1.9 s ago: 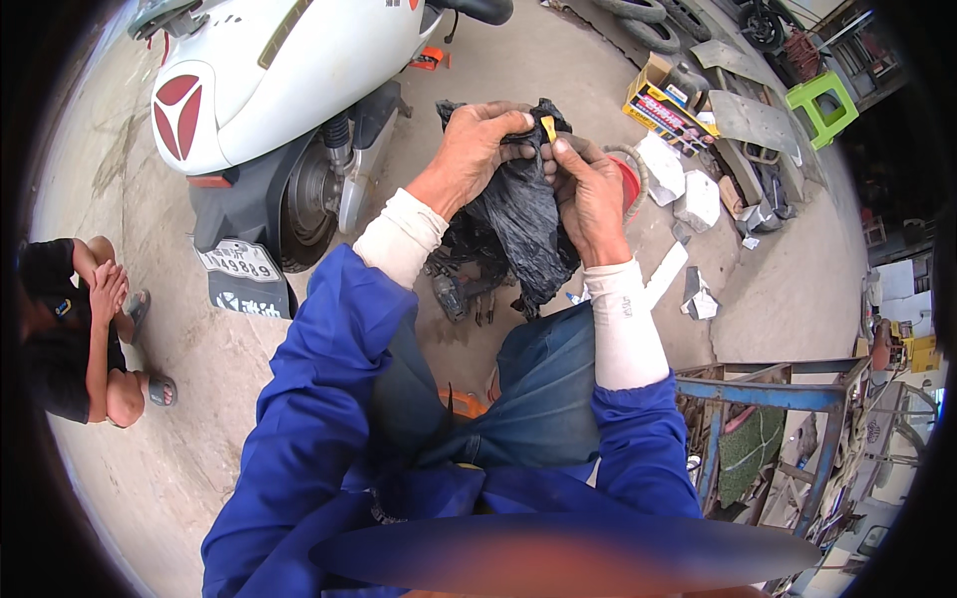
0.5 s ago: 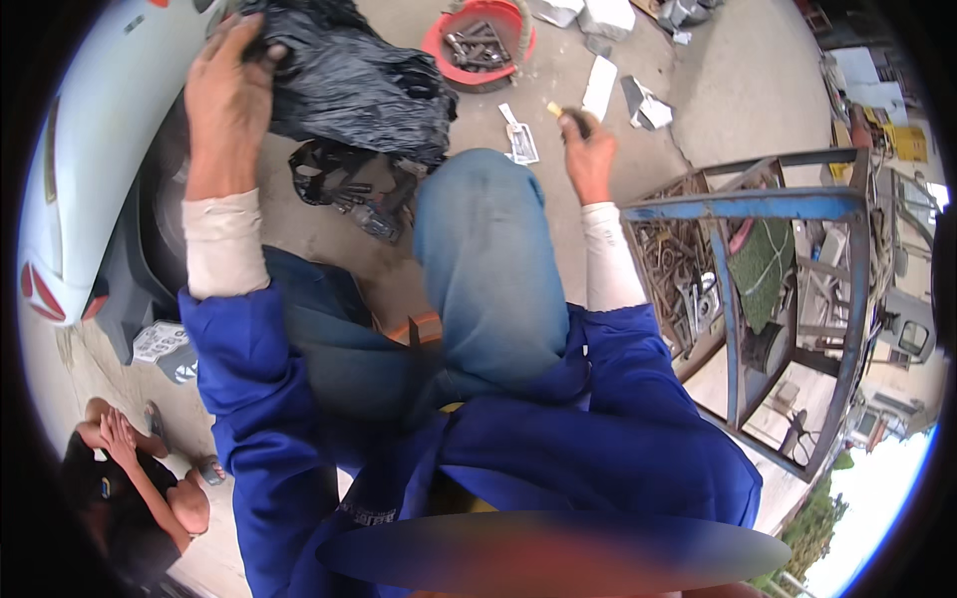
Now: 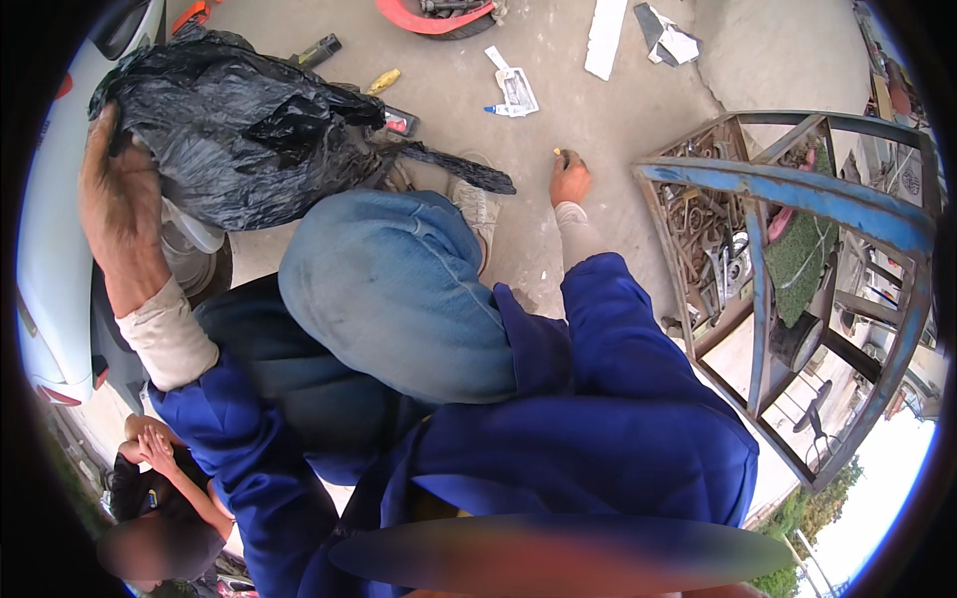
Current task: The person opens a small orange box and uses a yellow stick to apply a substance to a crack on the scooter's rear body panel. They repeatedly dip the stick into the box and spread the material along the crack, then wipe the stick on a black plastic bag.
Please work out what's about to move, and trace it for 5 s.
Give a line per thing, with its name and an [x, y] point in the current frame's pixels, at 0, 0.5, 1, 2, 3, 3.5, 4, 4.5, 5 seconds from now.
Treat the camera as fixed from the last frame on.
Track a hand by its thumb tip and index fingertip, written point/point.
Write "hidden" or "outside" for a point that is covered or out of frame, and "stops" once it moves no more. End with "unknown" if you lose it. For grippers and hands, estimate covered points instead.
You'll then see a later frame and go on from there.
black plastic bag: [239, 132] [241, 127] [232, 127] [225, 153] [260, 106] hidden [155, 36] stops
small yellow applicator stick: [558, 151] [554, 155] [537, 205] [564, 165] hidden hidden hidden outside [180, 86]
left hand: [104, 123]/[112, 104] [108, 113]/[121, 93] [110, 120]/[124, 98] [97, 147]/[118, 114] [166, 59]/[173, 44] unknown
right hand: [560, 155]/[563, 150] [550, 172]/[552, 163] [539, 229]/[540, 216] [566, 175]/[566, 166] [551, 299]/[550, 292] [565, 292]/[566, 287] [569, 271]/[567, 265] [551, 2]/outside [195, 93]/[199, 93]

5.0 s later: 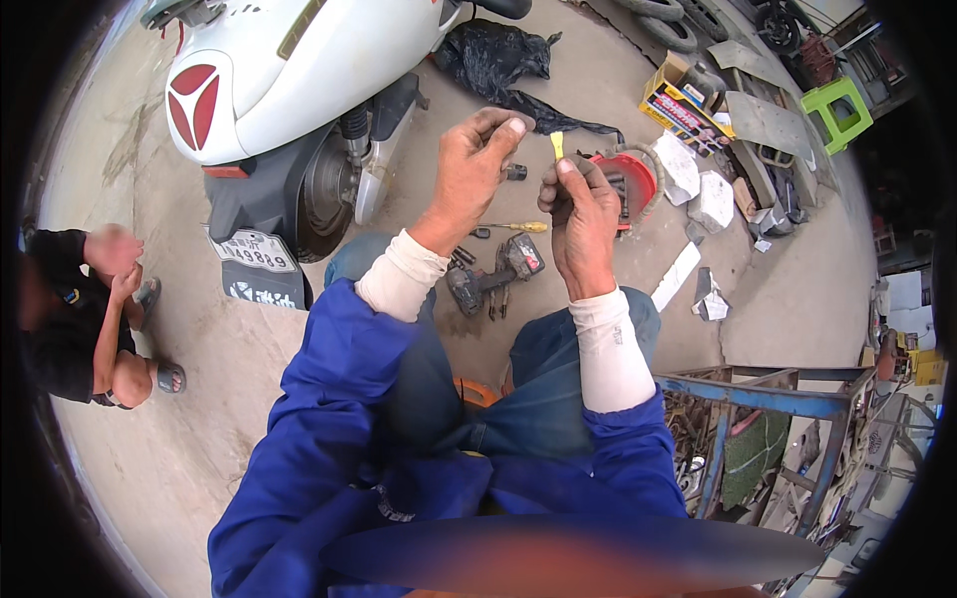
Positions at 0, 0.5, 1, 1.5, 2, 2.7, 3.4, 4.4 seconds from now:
small yellow applicator stick: [558, 147] [553, 148] [547, 162] [543, 169] [550, 166] [547, 169] [554, 157] [553, 153]
left hand: [520, 125]/[529, 127] [530, 129]/[536, 135] [540, 147]/[532, 151] [528, 148]/[527, 159] [526, 129]/[516, 149] [538, 149]/[526, 154] [515, 119]/[523, 135] [514, 118]/[520, 129]
right hand: [566, 163]/[558, 161] [563, 163]/[556, 160] [558, 169]/[553, 165] [559, 173]/[555, 169] [568, 172]/[563, 170] [560, 173]/[556, 173] [566, 175]/[576, 168] [555, 175]/[562, 168]

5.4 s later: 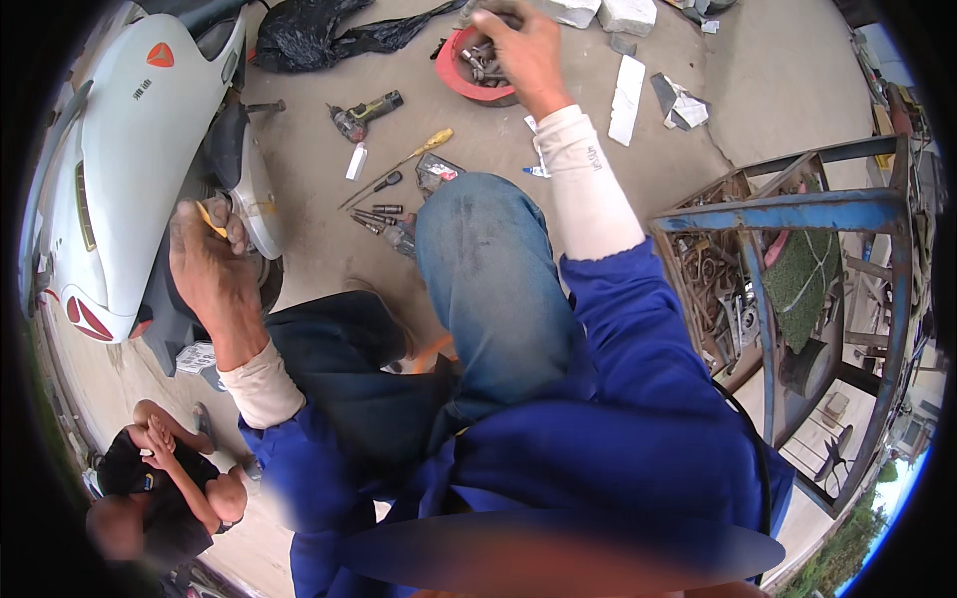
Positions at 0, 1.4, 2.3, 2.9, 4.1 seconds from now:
small yellow applicator stick: [211, 221] hidden hidden hidden [240, 223]
white glue blister pack: [529, 148] [529, 148] [529, 148] [533, 149] [472, 161]
glue tube with red cap: [531, 124] [531, 124] [556, 125] [553, 160] [497, 158]
glue tube with blue cap: [535, 170] [546, 163] [543, 162] [542, 162] [497, 170]
left hand: [178, 212]/[196, 210] [191, 233]/[204, 218] [193, 236]/[203, 221] [196, 236]/[209, 219] [222, 216]/[230, 189]
right hand: [469, 22]/[469, 19] [544, 139]/[551, 139] [563, 130]/[564, 121] [555, 177]/[560, 158] [503, 187]/[508, 146]

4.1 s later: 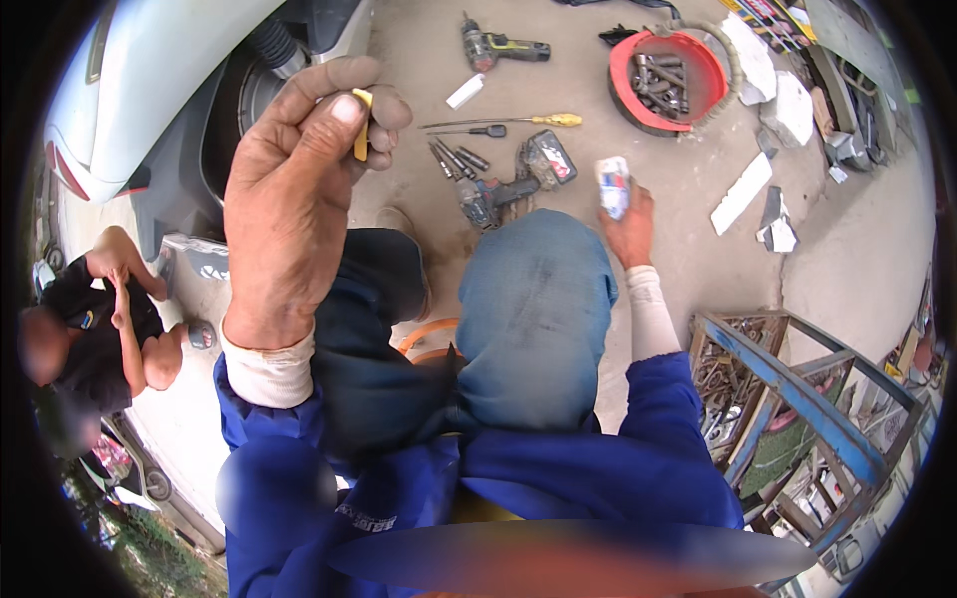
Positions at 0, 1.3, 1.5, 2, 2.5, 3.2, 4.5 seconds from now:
white glue blister pack: [613, 185] [547, 157] [543, 156] [547, 156] [542, 155] [538, 139] [545, 149]
glue tube with red cap: [621, 185] [556, 160] [556, 159] [556, 157] [552, 152] hidden hidden
glue tube with blue cap: [609, 193] [544, 166] [543, 167] [543, 164] [540, 162] hidden hidden
left hand: [343, 102]/[372, 65] [507, 102]/[511, 88] [504, 109]/[509, 94] [509, 107]/[516, 95] [492, 106]/[501, 91] [495, 118]/[503, 103] [471, 118]/[481, 100]
right hand: [602, 210]/[631, 177] [568, 162]/[571, 155] [556, 160]/[562, 151] [573, 182]/[582, 175] [562, 178]/[588, 167] [511, 144]/[580, 128] [536, 159]/[582, 145]

